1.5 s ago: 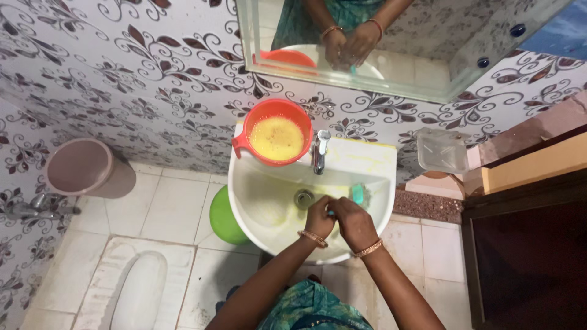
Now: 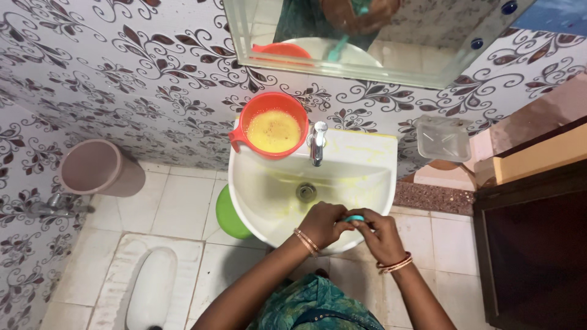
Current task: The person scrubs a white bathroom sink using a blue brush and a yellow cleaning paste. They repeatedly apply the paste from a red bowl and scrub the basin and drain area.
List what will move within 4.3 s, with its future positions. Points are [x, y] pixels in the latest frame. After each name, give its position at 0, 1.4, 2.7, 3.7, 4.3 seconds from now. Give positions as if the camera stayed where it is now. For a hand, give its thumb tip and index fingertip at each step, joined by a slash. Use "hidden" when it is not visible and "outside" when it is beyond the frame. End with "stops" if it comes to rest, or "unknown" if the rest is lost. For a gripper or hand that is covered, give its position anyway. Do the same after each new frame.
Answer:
turquoise scrub brush: [350, 223] [304, 218] [283, 220] [284, 218] [269, 193]
left hand: [353, 227]/[343, 221] [301, 220]/[301, 211] [298, 219]/[301, 213] [322, 227]/[320, 220] [296, 207]/[292, 200]
right hand: [355, 221]/[350, 214] [307, 218]/[301, 212] [313, 221]/[306, 213] [330, 231]/[325, 221] [301, 216]/[299, 206]

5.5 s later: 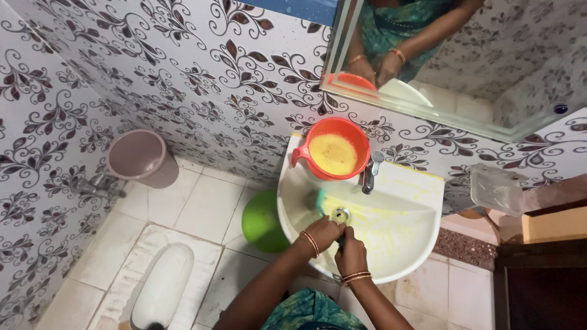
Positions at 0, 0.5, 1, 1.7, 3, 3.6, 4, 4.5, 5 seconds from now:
turquoise scrub brush: [324, 215] [339, 213] [342, 236] [362, 246] [401, 241] [407, 241] [404, 249] [416, 231] [406, 233]
left hand: [338, 233]/[339, 232] [353, 232]/[355, 232] [356, 255]/[358, 253] [371, 263]/[377, 260] [395, 255]/[395, 250] [382, 247]/[390, 238] [385, 251]/[389, 247] [400, 239]/[403, 230] [392, 242]/[396, 233]
right hand: [343, 245]/[344, 232] [361, 245]/[359, 230] [364, 270]/[364, 250] [384, 270]/[372, 263] [373, 253]/[377, 255] [389, 254]/[389, 242] [383, 259]/[382, 249] [398, 244]/[400, 231] [388, 248]/[390, 238]

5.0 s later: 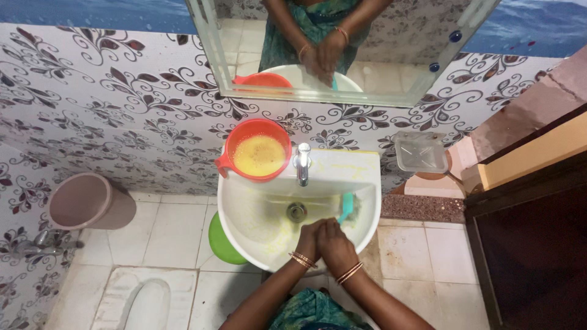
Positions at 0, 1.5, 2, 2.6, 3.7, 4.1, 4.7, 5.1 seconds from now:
turquoise scrub brush: [341, 219] [293, 239] [287, 242] [287, 247] [267, 244] [252, 214] [261, 226] [271, 222]
left hand: [330, 231]/[333, 221] [324, 242]/[310, 237] [318, 239]/[324, 235] [320, 247]/[327, 238] [299, 253]/[302, 249] [286, 235]/[285, 227] [283, 239]/[290, 235] [284, 236]/[286, 231]
right hand: [327, 238]/[326, 228] [324, 236]/[316, 228] [324, 246]/[319, 239] [326, 250]/[321, 243] [300, 257]/[296, 250] [282, 240]/[282, 231] [285, 243]/[284, 235] [297, 243]/[288, 228]

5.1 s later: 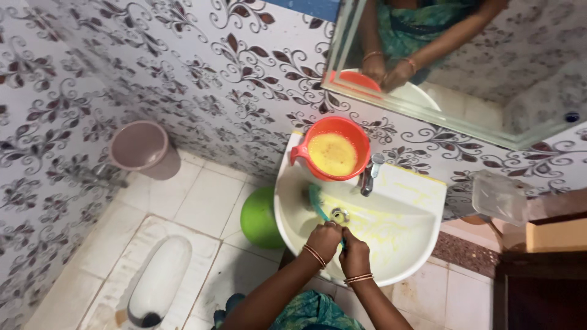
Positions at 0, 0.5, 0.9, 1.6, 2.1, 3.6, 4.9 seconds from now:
turquoise scrub brush: [325, 218] [323, 227] [344, 231] [328, 226] [371, 246] [358, 260] [393, 259]
left hand: [333, 235]/[336, 231] [333, 247]/[335, 244] [350, 252]/[352, 248] [345, 243]/[346, 243] [374, 250]/[372, 246] [376, 274]/[364, 270] [387, 275]/[386, 266]
right hand: [348, 246]/[342, 229] [347, 255]/[341, 242] [362, 256]/[357, 247] [354, 248]/[351, 242] [374, 248]/[371, 243] [385, 274]/[371, 268] [374, 279]/[373, 277]

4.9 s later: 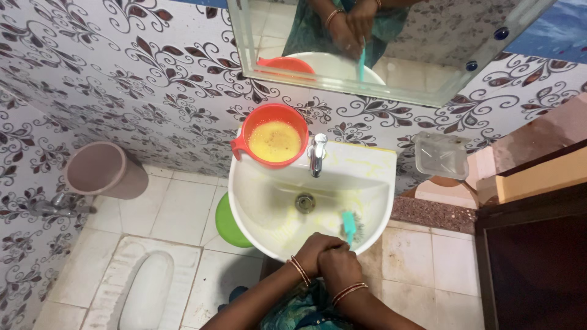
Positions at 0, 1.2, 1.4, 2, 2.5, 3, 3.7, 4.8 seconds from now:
turquoise scrub brush: [349, 240] [342, 240] [317, 225] [325, 233] [334, 242] [285, 221] [272, 217] [280, 219]
left hand: [343, 256]/[343, 249] [346, 241]/[338, 238] [331, 229]/[327, 226] [353, 237]/[335, 231] [354, 235]/[349, 232] [312, 227]/[313, 225] [293, 223]/[294, 223] [293, 231]/[296, 229]
right hand: [333, 263]/[334, 261] [353, 240]/[343, 237] [334, 228]/[326, 223] [353, 231]/[344, 227] [369, 235]/[360, 228] [317, 237]/[312, 227] [295, 234]/[296, 223] [307, 235]/[295, 233]

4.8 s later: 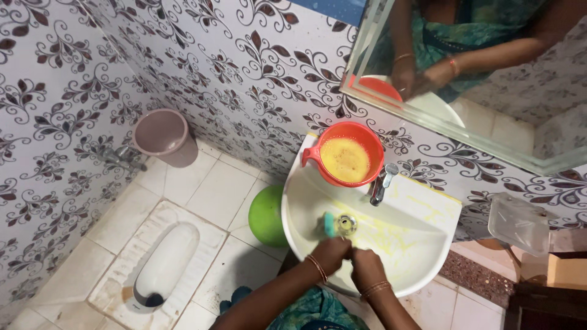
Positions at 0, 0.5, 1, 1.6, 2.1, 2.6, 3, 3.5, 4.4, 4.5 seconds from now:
turquoise scrub brush: [334, 237] [342, 245] [352, 256] [363, 265] [363, 245] [367, 249] [374, 264] [376, 255] [381, 250] [382, 251]
left hand: [343, 252]/[347, 251] [342, 254]/[343, 250] [356, 260]/[349, 254] [365, 269]/[358, 262] [358, 253]/[362, 249] [360, 259]/[366, 256] [368, 279]/[372, 272] [371, 267]/[374, 261] [384, 250]/[386, 246] [386, 250]/[385, 245]
right hand: [358, 262]/[346, 256] [347, 256]/[348, 247] [359, 260]/[355, 248] [370, 268]/[365, 256] [363, 260]/[364, 249] [370, 264]/[362, 251] [376, 281]/[370, 269] [376, 265]/[371, 256] [391, 250]/[386, 246] [392, 249]/[385, 243]

